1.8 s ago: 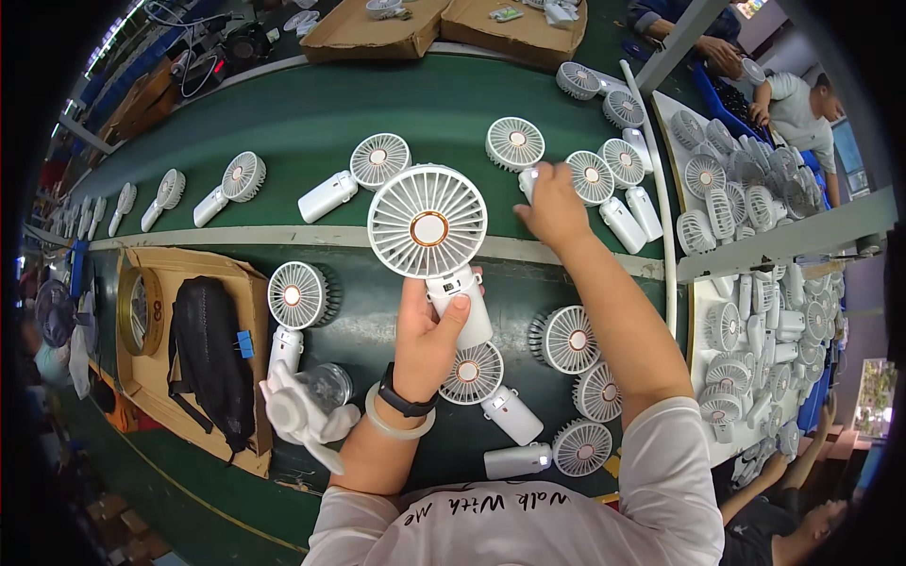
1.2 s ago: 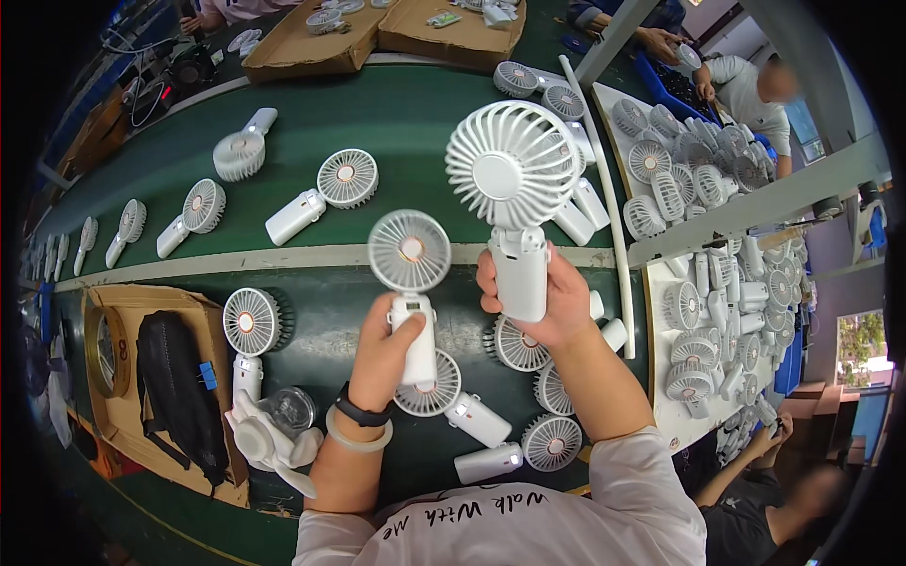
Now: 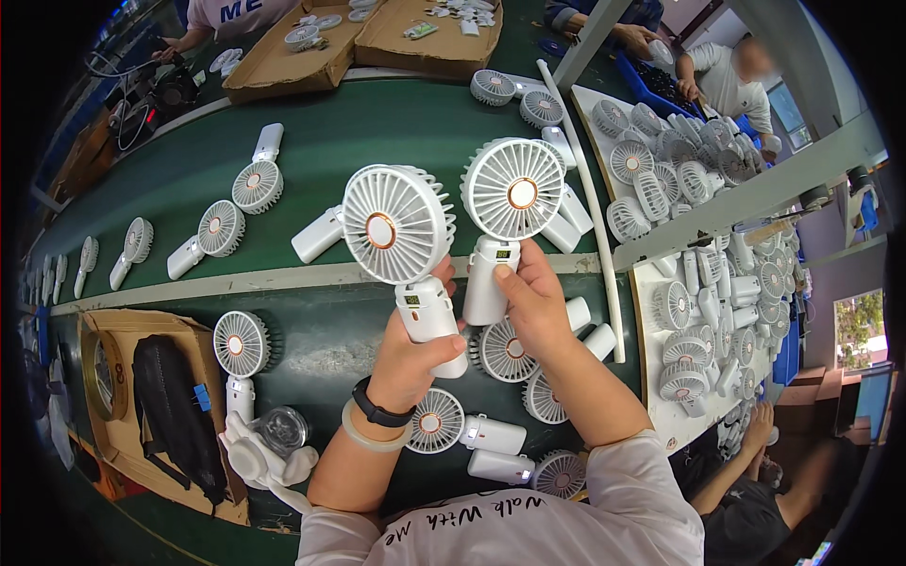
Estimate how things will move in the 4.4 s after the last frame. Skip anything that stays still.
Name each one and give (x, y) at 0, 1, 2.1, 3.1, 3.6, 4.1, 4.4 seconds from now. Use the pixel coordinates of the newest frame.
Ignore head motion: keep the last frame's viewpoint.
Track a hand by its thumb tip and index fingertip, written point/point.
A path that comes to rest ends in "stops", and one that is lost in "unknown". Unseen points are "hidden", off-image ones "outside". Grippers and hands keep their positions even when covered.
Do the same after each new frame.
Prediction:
white handheld fan: (409, 262) (346, 291) (374, 329) (578, 358) (744, 300) (737, 260) hidden
white handheld fan: (504, 224) (391, 256) (426, 284) (602, 351) (732, 311) (722, 277) hidden
white handheld fan: (553, 225) (494, 266) (502, 257) (633, 368) (721, 328) (703, 291) (704, 290)
white handheld fan: (334, 224) (334, 224) (334, 224) (334, 224) (334, 224) (501, 204) (509, 217)
left hand: (460, 341)/(440, 265) (354, 354)/(402, 295) (452, 407)/(446, 316) (595, 465)/(634, 443) (471, 253)/(459, 204) (471, 229)/(463, 187) (457, 241)/(505, 241)
right hand: (496, 270)/(489, 232) (525, 300)/(479, 279) (489, 310)/(487, 255) (648, 401)/(583, 358) (708, 349)/(734, 323) (701, 309)/(736, 288) (709, 313)/(737, 297)

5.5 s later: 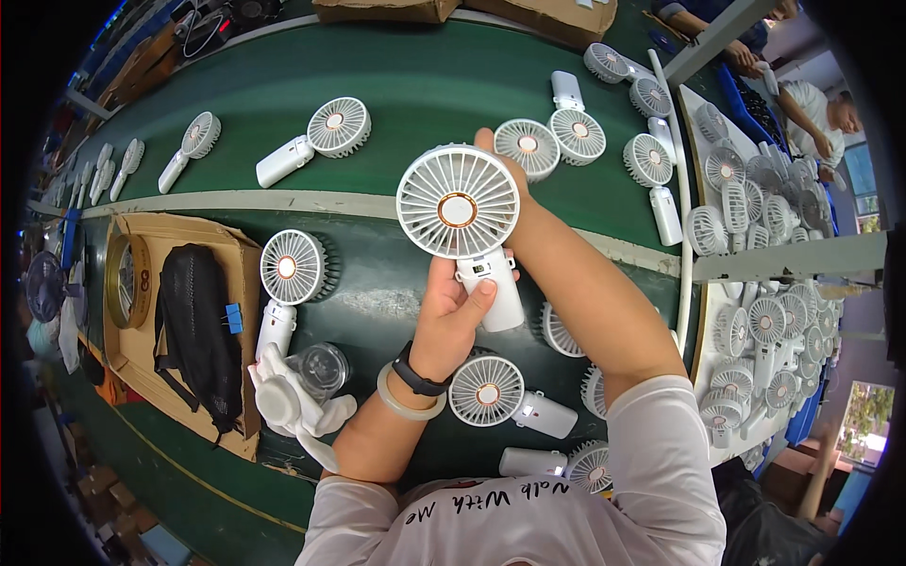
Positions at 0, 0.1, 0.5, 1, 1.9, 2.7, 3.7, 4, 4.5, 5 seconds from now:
white handheld fan: (467, 233) (462, 235) (471, 234) (482, 233) (474, 246) hidden (433, 225) (431, 235) (430, 243) (444, 242)
white handheld fan: (515, 156) (488, 135) (532, 141) (577, 174) (563, 192) outside stops
white handheld fan: (573, 120) (573, 120) (573, 120) (573, 120) (573, 120) (612, 131) (622, 200) (587, 207) (576, 208) (527, 213)
left hand: (494, 281)/(480, 229) (489, 280)/(473, 230) (494, 287)/(473, 235) (495, 280)/(476, 235) (503, 301)/(482, 255) unknown
right hand: (450, 181)/(454, 153) (450, 180)/(456, 155) (562, 174)/(538, 164) (623, 208)/(561, 214) (583, 242)/(574, 205) (565, 148)/(602, 120) (609, 243)/(574, 202) (566, 253)/(559, 214) (554, 255)/(552, 207) (528, 285)/(529, 230)

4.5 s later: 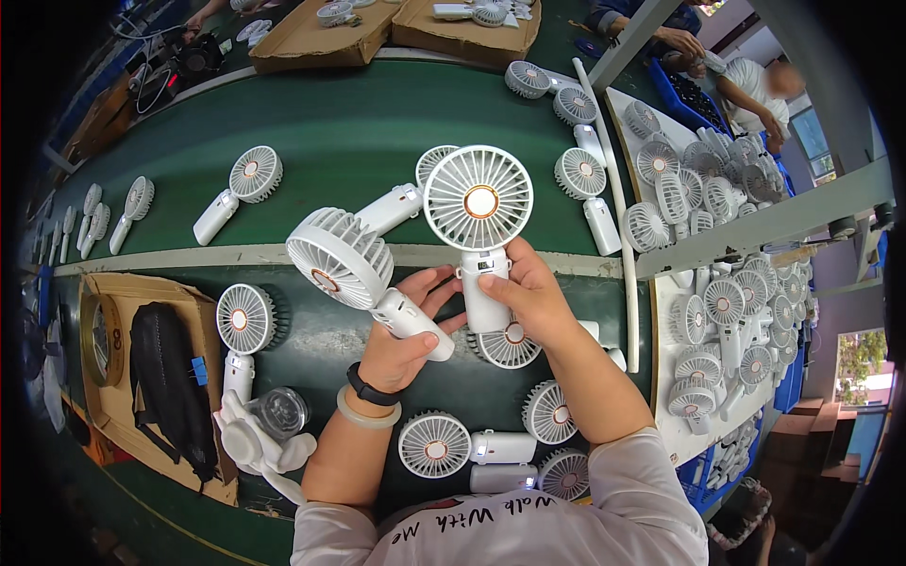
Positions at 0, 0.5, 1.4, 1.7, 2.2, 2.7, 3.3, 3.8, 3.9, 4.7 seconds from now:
white handheld fan: (367, 283) (383, 280) (365, 287) (370, 289) (376, 302) (661, 368) (708, 392) (729, 408) (722, 406) (720, 370)
white handheld fan: (481, 233) (426, 248) (405, 254) (413, 257) (432, 271) (670, 390) (712, 410) (713, 432) (704, 429) (706, 392)
white handheld fan: (589, 195) (589, 195) (516, 222) (506, 228) (509, 245) (706, 431) (730, 436) (698, 461) (689, 458) (690, 413)
left hand: (438, 339)/(433, 270) (440, 349)/(440, 274) (425, 351)/(420, 270) (428, 358)/(425, 270) (432, 379)/(443, 269) (569, 507)/(618, 436) (626, 498)/(664, 421) (645, 425)/(690, 379) (645, 418)/(692, 370) (657, 360)/(694, 317)
right hand: (480, 280)/(475, 234) (458, 312)/(453, 259) (521, 265)/(502, 234) (504, 276)/(498, 235) (501, 293)/(499, 245) (684, 451)/(630, 385) (716, 442)/(693, 405) (670, 478)/(705, 441) (668, 472)/(703, 440) (679, 426)/(709, 395)

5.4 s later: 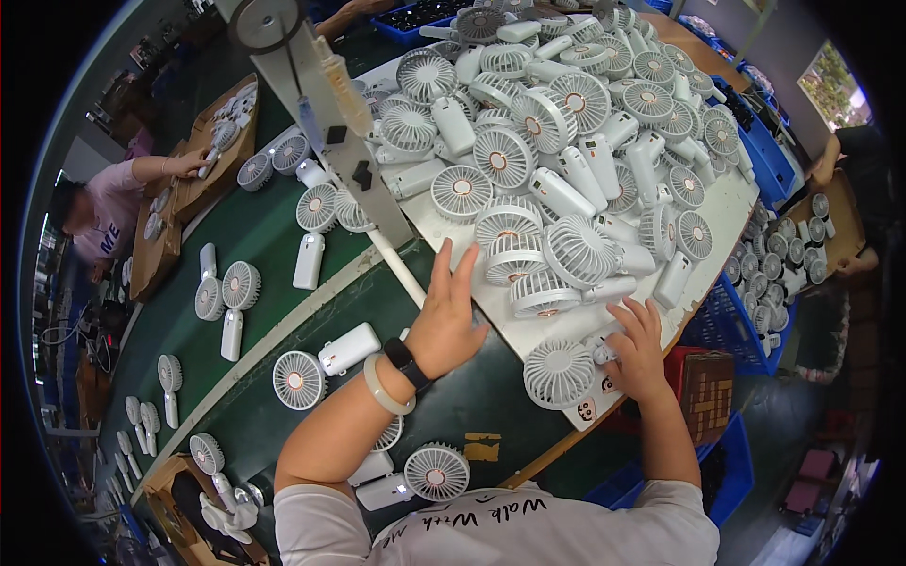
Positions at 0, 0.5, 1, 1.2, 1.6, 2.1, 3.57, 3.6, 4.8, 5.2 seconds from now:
white handheld fan: (575, 366) (640, 343) (295, 307) (276, 304) (253, 277) (191, 177) stops
white handheld fan: (236, 306) (236, 306) (300, 264) (300, 258) (273, 326) (281, 331) (283, 350) stops
white handheld fan: (210, 284) (210, 284) (210, 284) (210, 284) (210, 284) (245, 250) (223, 335) (226, 335) (242, 315) (241, 319)
left hand: (483, 323)/(472, 245) (408, 401)/(409, 344) (274, 324)/(254, 309) (263, 311)/(245, 297) (237, 385)/(245, 360) (230, 390)/(245, 366) (247, 388)/(242, 366) stops
right hand: (605, 358)/(613, 342) (628, 380)/(626, 341) (292, 325)/(296, 312) (274, 305)/(270, 317) (241, 279)/(251, 298) (231, 246)/(236, 225) (246, 341)/(239, 338) (249, 352)/(244, 341) (262, 345)/(259, 319) (263, 354)/(260, 321)

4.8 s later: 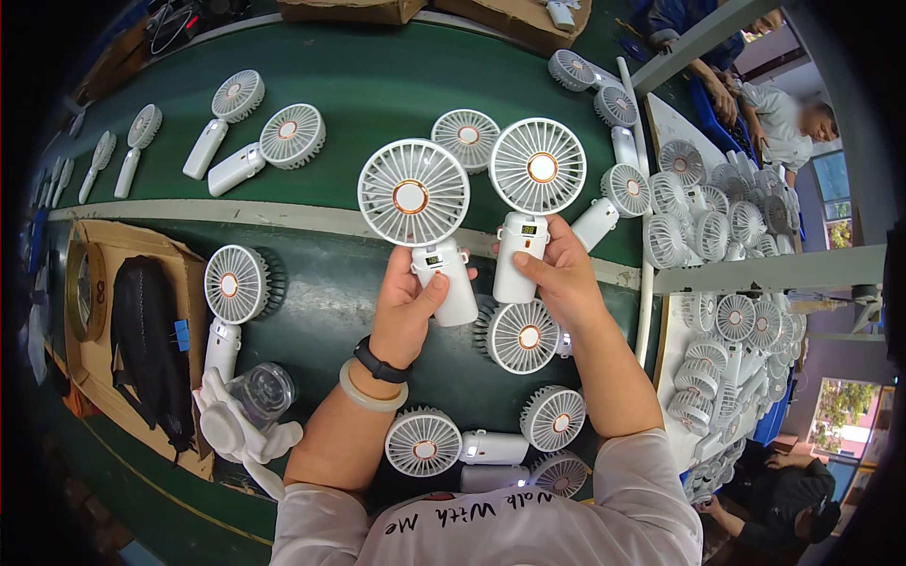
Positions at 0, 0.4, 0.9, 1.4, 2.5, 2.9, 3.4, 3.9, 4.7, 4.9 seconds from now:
white handheld fan: (425, 226) (418, 226) (426, 230) (428, 242) (446, 261) (424, 284) (422, 286) (421, 283) (415, 290) (417, 292)
white handheld fan: (531, 205) (522, 205) (514, 203) (501, 206) (473, 276) (484, 266) (475, 264) (468, 253) (461, 246) (460, 248)
white handheld fan: (456, 147) (456, 147) (456, 147) (456, 147) (574, 213) (586, 243) (562, 251) (559, 252) stops
left hand: (446, 276)/(437, 235) (441, 274)/(431, 230) (441, 278)/(437, 232) (437, 278)/(439, 231) (427, 284)/(469, 252) (389, 317)/(478, 259) (387, 323)/(479, 271) (407, 324)/(474, 265) (420, 334)/(469, 261) (421, 338)/(470, 260)
right hand: (514, 254)/(520, 219) (503, 263)/(515, 220) (496, 266)/(510, 211) (486, 273)/(501, 213) (611, 247)/(555, 238) (578, 280)/(557, 242) (545, 293)/(534, 259) (540, 290)/(535, 257) (530, 298)/(531, 254) (531, 298)/(533, 254)

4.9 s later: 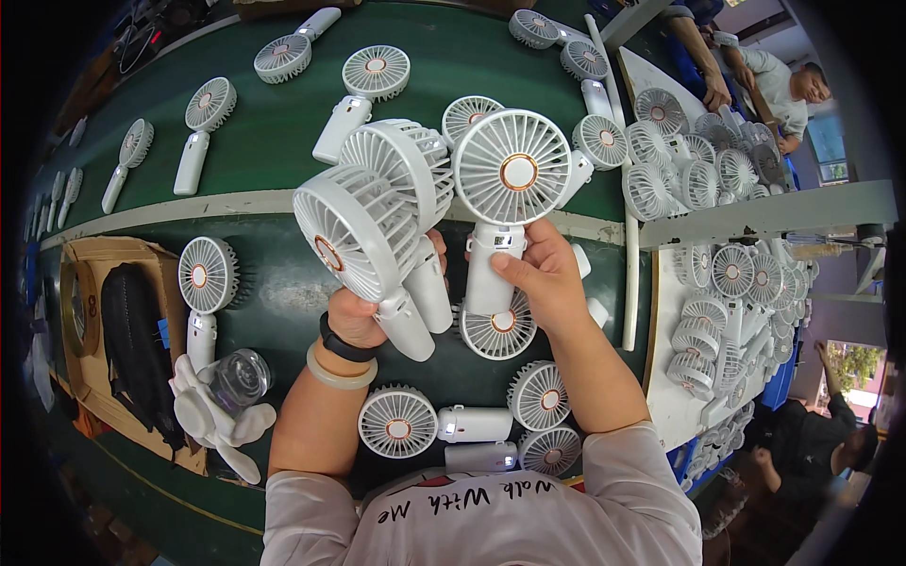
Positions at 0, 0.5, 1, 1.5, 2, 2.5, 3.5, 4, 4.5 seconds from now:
white handheld fan: (368, 259) (372, 263) (375, 278) (613, 376) (616, 374) (774, 340) hidden hidden hidden
white handheld fan: (411, 209) (407, 212) (415, 215) (660, 387) (655, 380) (781, 358) hidden hidden hidden
white handheld fan: (505, 205) (516, 206) (519, 216) (700, 460) (691, 435) (792, 387) hidden hidden hidden
white handheld fan: (361, 96) (361, 96) (361, 96) (361, 96) (361, 96) (361, 96) (520, 141) (433, 146) (437, 149)
white handheld fan: (462, 129) (462, 129) (462, 129) (462, 129) (462, 129) (462, 129) (505, 117) (527, 112) (523, 91)
left hand: (371, 305)/(426, 222) (371, 309)/(421, 216) (378, 334)/(429, 202) (562, 498)/(557, 377) (588, 473)/(622, 418) (535, 369)/(576, 320) (476, 188)/(522, 179) (455, 195)/(439, 153) (455, 194)/(439, 152)
right hand: (494, 257)/(495, 211) (493, 259)/(498, 207) (500, 282)/(506, 204) (681, 457)/(625, 395) (685, 422)/(644, 387) (773, 403)/(765, 360) (821, 341)/(821, 322) (499, 117)/(525, 133) (510, 113)/(547, 109)

